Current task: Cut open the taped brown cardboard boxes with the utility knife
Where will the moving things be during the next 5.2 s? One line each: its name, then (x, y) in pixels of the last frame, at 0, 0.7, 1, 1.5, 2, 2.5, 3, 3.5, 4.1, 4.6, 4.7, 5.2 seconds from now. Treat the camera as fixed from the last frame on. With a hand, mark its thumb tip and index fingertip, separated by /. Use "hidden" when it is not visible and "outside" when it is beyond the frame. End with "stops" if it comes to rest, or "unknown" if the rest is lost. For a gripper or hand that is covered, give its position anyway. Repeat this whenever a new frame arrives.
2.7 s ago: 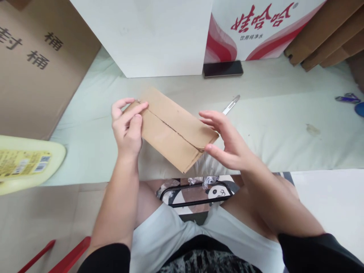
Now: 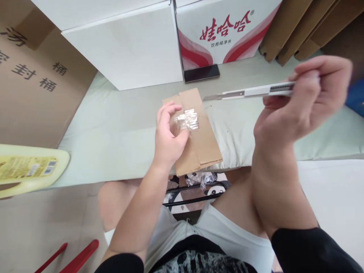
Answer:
small brown cardboard box with clear tape: (192, 132) (199, 131) stops
silver utility knife: (262, 91) (237, 100) (230, 101) (228, 103) (229, 103) (228, 106) (227, 108) (225, 108) (223, 111) (224, 111) (232, 109) (236, 111)
left hand: (181, 131)/(182, 110) (190, 126)/(183, 109) (190, 127)/(183, 109) (190, 127)/(182, 109) (191, 125)/(182, 109) (204, 128)/(188, 108) (185, 124)/(186, 109) (187, 126)/(187, 110) stops
right hand: (308, 74)/(283, 77) (256, 85)/(252, 85) (244, 92)/(244, 87) (243, 92)/(242, 90) (242, 93)/(242, 91) (244, 93)/(240, 95) (238, 98)/(240, 100) (235, 99)/(235, 102) (230, 101)/(231, 102) (227, 101)/(230, 99) (236, 99)/(241, 95) (240, 97)/(246, 93)

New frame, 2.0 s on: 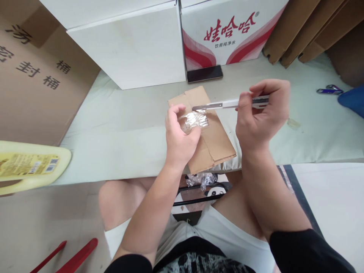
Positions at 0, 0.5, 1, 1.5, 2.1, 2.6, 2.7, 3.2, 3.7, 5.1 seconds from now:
silver utility knife: (233, 104) (233, 106) (231, 108) (229, 109) (228, 111) (228, 112) (237, 109) (241, 111) stops
left hand: (193, 125)/(185, 109) (206, 128)/(191, 108) (187, 124)/(189, 109) stops
right hand: (247, 94)/(246, 92) (249, 94)/(244, 96) (242, 99)/(244, 100) (239, 100)/(239, 103) (234, 101)/(235, 102) (231, 101)/(234, 100) (240, 99)/(245, 96) (244, 98)/(251, 94) (242, 99)/(247, 96) (245, 101)/(248, 99)

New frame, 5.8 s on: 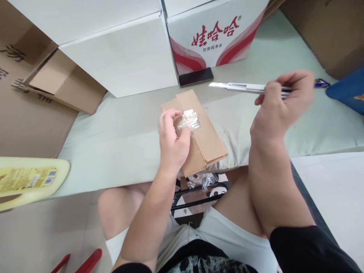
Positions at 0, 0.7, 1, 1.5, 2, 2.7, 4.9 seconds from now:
small brown cardboard box with clear tape: (194, 133) (191, 135) (180, 136) (166, 143) (169, 136) (163, 127) (155, 164)
silver utility knife: (251, 89) (209, 122) stops
left hand: (184, 129)/(181, 115) (184, 131)/(174, 114) (172, 133)/(157, 118) (149, 149)/(140, 149) (135, 148)/(139, 150) (145, 153)/(121, 139) unknown
right hand: (260, 88)/(260, 84) (216, 112)/(215, 110) (212, 116)/(209, 114) (202, 147)/(201, 152) (198, 146)/(185, 135) (194, 137)/(201, 145) (208, 149)/(193, 143)

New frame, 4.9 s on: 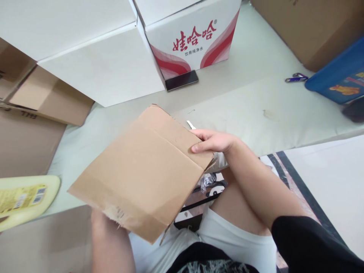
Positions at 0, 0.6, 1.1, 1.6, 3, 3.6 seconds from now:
small brown cardboard box with clear tape: (142, 173) (147, 168) (130, 151) (146, 131) (244, 10) (244, 10)
right hand: (191, 153)/(178, 148) (200, 151)/(183, 152) (185, 127)/(185, 115) (188, 129)/(185, 128) unknown

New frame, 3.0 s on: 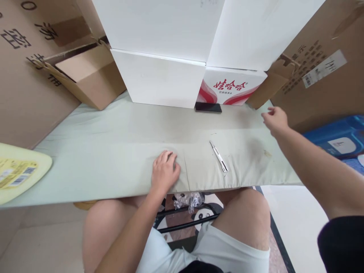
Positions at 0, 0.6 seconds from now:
left hand: (174, 163)/(176, 156) (152, 145)/(157, 141)

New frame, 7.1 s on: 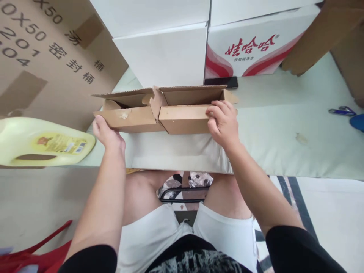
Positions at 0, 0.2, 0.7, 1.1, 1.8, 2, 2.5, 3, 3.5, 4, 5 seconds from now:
open brown cardboard box with notched flaps: (193, 111) (194, 111) (194, 110) (193, 107) (193, 107) (193, 107) (193, 107) (194, 107) (187, 138) (197, 114) (183, 142)
open brown cardboard box with torn patch: (130, 111) (126, 112) (123, 107) (122, 96) stops
left hand: (93, 109)/(102, 121) (94, 114)/(101, 125) (111, 111)/(108, 110) (117, 120)/(102, 115) (161, 145)/(161, 139) (161, 145)/(161, 139) (161, 145)/(161, 139) (180, 119)/(179, 101) (156, 150)/(165, 154) (148, 139)/(145, 133) (151, 153)/(155, 159)
right hand: (212, 118)/(205, 114) (213, 118)/(205, 115) (210, 115)/(204, 113) (214, 118)/(212, 106) (234, 142)/(235, 136) (235, 142)/(236, 136) (235, 142)/(235, 137) (236, 142)/(235, 136) (236, 142)/(236, 136) (237, 142)/(235, 137) (247, 144)/(245, 139)

